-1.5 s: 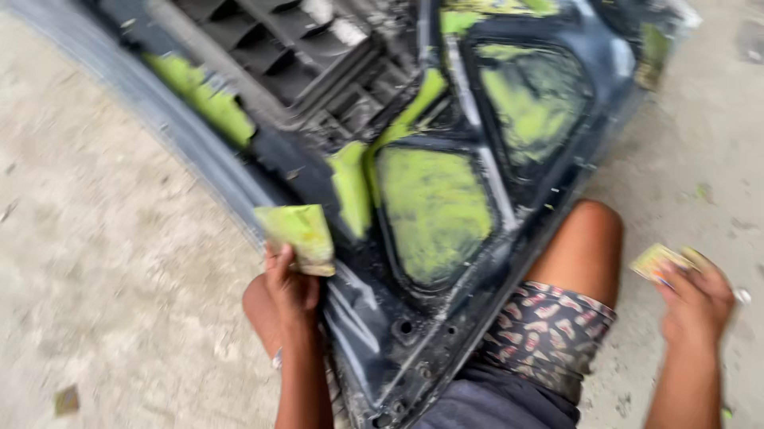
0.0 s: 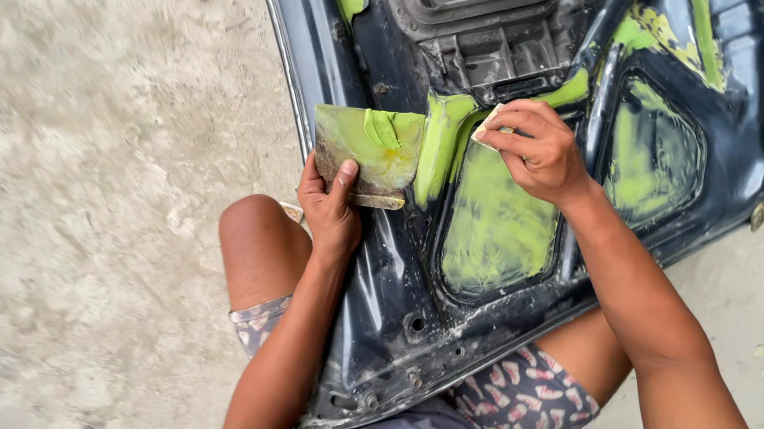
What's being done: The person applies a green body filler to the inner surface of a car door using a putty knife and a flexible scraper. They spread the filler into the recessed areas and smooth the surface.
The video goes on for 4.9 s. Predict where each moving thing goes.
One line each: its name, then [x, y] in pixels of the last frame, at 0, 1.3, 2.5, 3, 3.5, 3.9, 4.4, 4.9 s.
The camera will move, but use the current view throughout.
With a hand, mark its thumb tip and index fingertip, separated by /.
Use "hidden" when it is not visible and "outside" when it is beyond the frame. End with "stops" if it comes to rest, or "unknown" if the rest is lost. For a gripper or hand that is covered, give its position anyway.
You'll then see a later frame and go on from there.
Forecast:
small patterned flexible scraper: [489, 126] [451, 109] [453, 109] [450, 106] [457, 113] [470, 122] [468, 96] [455, 100]
left hand: [349, 161]/[333, 144] [356, 167]/[346, 150] [359, 167]/[346, 148] [359, 167]/[348, 147] [360, 167]/[349, 149] stops
right hand: [492, 135]/[481, 140] [458, 113]/[443, 123] [464, 114]/[444, 127] [455, 113]/[440, 125] [468, 119]/[449, 131] [471, 128]/[464, 136] [477, 96]/[462, 105] [465, 102]/[447, 113]

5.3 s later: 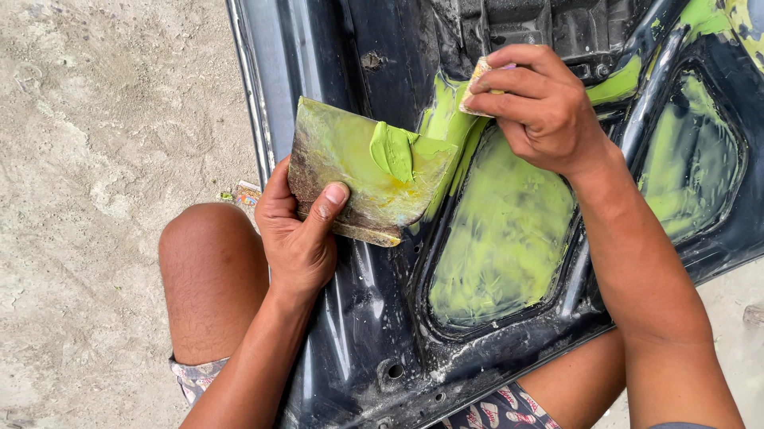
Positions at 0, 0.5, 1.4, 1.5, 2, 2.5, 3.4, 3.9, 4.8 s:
small patterned flexible scraper: [480, 87] [482, 99] [471, 112] [473, 116] [475, 132] [471, 109] [467, 114] [464, 105] [461, 107]
right hand: [490, 90]/[469, 104] [504, 103]/[473, 118] [472, 123]/[458, 136] [478, 123]/[465, 139] [495, 129]/[470, 125] [491, 113]/[459, 118] [472, 119]/[460, 133] [463, 120]/[447, 132] [458, 123]/[447, 133]

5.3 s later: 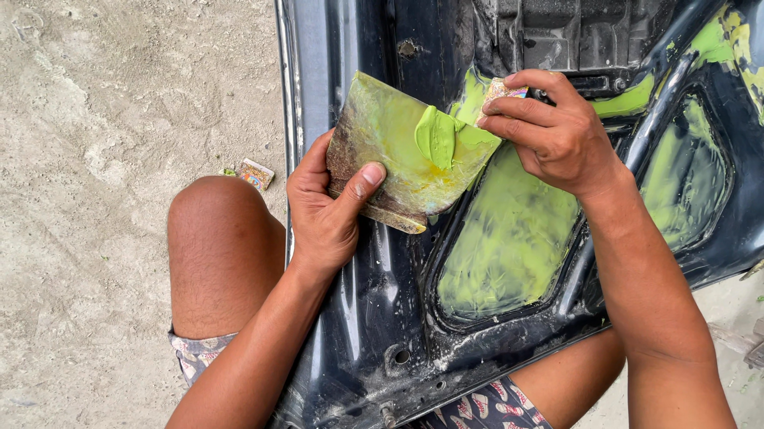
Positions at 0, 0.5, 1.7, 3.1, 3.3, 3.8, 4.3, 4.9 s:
wide metal putty knife with green filler: [403, 153] [407, 152] [408, 151] [396, 165] [375, 140] [386, 136] [358, 132] [335, 127]
small patterned flexible scraper: [503, 100] [502, 102] [499, 100] [483, 198] [526, 163] [521, 108] [513, 99] hidden
left hand: [376, 169]/[363, 132] [377, 169]/[362, 132] [378, 167]/[361, 132] [367, 167]/[351, 133] [342, 149]/[322, 115] [349, 153]/[337, 114] [313, 144]/[307, 102] [303, 141]/[300, 103]
right hand: [517, 111]/[483, 120] [510, 110]/[485, 117] [514, 109]/[482, 121] [490, 203]/[470, 195] [540, 168]/[518, 128] [540, 109]/[514, 92] [530, 99]/[509, 82] [455, 107]/[455, 84]

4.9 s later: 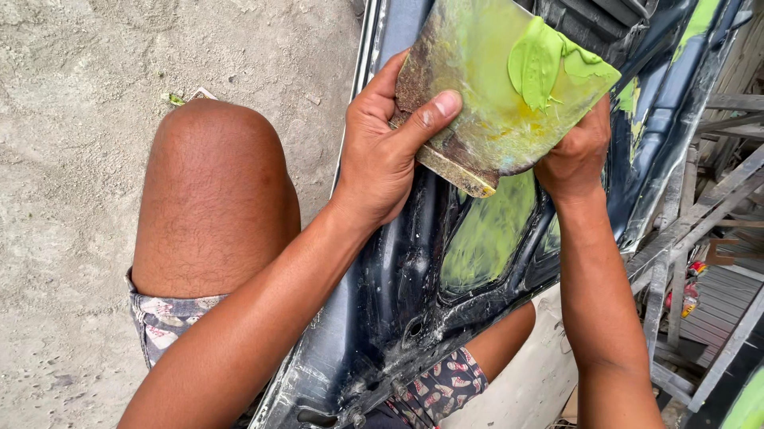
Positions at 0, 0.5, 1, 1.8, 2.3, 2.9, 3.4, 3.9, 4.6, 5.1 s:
wide metal putty knife with green filler: [493, 93] [499, 94] [502, 99] [504, 101] [503, 102] [500, 104] [503, 106] [501, 121] [517, 162] [496, 116]
small patterned flexible scraper: hidden hidden hidden hidden hidden hidden hidden [548, 180] [578, 191] [530, 186]
left hand: [453, 99]/[443, 54] [459, 107]/[449, 60] [463, 108]/[453, 61] [470, 111]/[460, 67] [463, 110]/[451, 68] [460, 110]/[448, 68] [471, 114]/[458, 65] [477, 127]/[461, 78] [499, 174]/[495, 126] [477, 124]/[470, 88]
right hand: [529, 101]/[539, 79] [511, 137]/[512, 135] [526, 105]/[534, 112] [540, 158]/[547, 159] [539, 143]/[546, 148] [544, 131]/[550, 137] [557, 132]/[557, 121] [556, 188]/[546, 161] [576, 199]/[561, 193] [531, 184]/[519, 186]

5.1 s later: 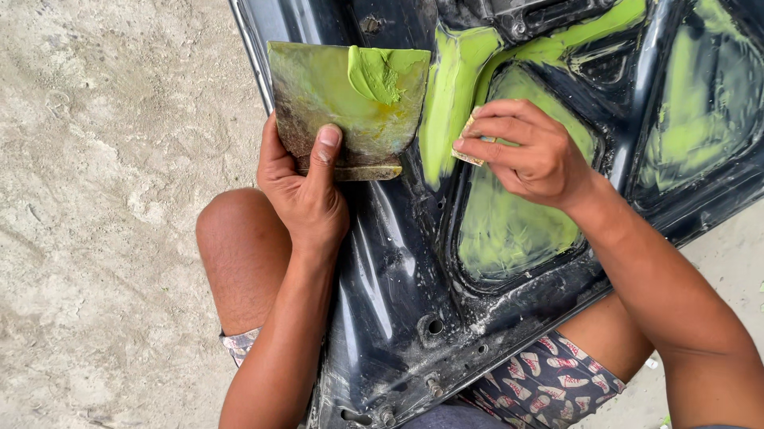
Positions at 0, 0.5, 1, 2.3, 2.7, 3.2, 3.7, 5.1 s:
small patterned flexible scraper: [474, 141] [472, 144] [466, 162] [450, 138] [445, 160] [467, 155] [466, 77] [462, 114]
right hand: [476, 138]/[459, 147] [472, 149]/[452, 158] [473, 168]/[453, 174] [464, 139]/[443, 130] [460, 160]/[436, 152] [485, 158]/[457, 146] [486, 88]/[464, 63] [481, 117]/[458, 103]

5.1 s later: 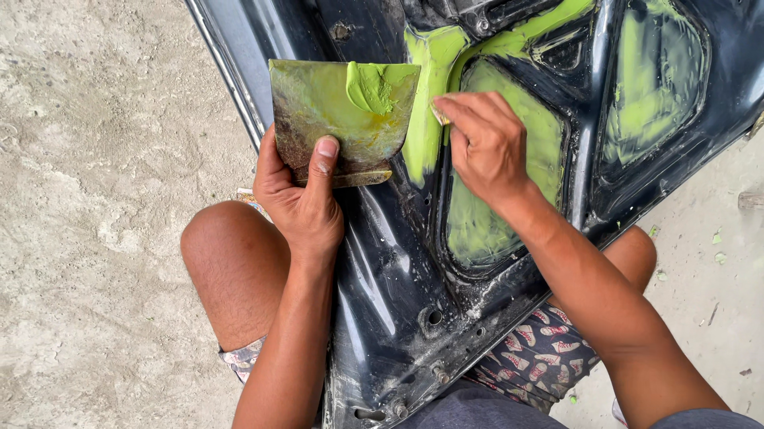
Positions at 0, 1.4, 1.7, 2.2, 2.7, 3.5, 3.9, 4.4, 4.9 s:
small patterned flexible scraper: [441, 113] [467, 24] [448, 46] [455, 58] [483, 30] [456, 50] [444, 83] [483, 40] [467, 50]
right hand: [459, 115]/[436, 103] [479, 37]/[467, 15] [460, 65]/[449, 42] [469, 71]/[449, 54] [489, 37]/[477, 20] [464, 56]/[450, 46] [457, 91]/[438, 81] [486, 40]/[475, 34] [472, 55]/[465, 42]

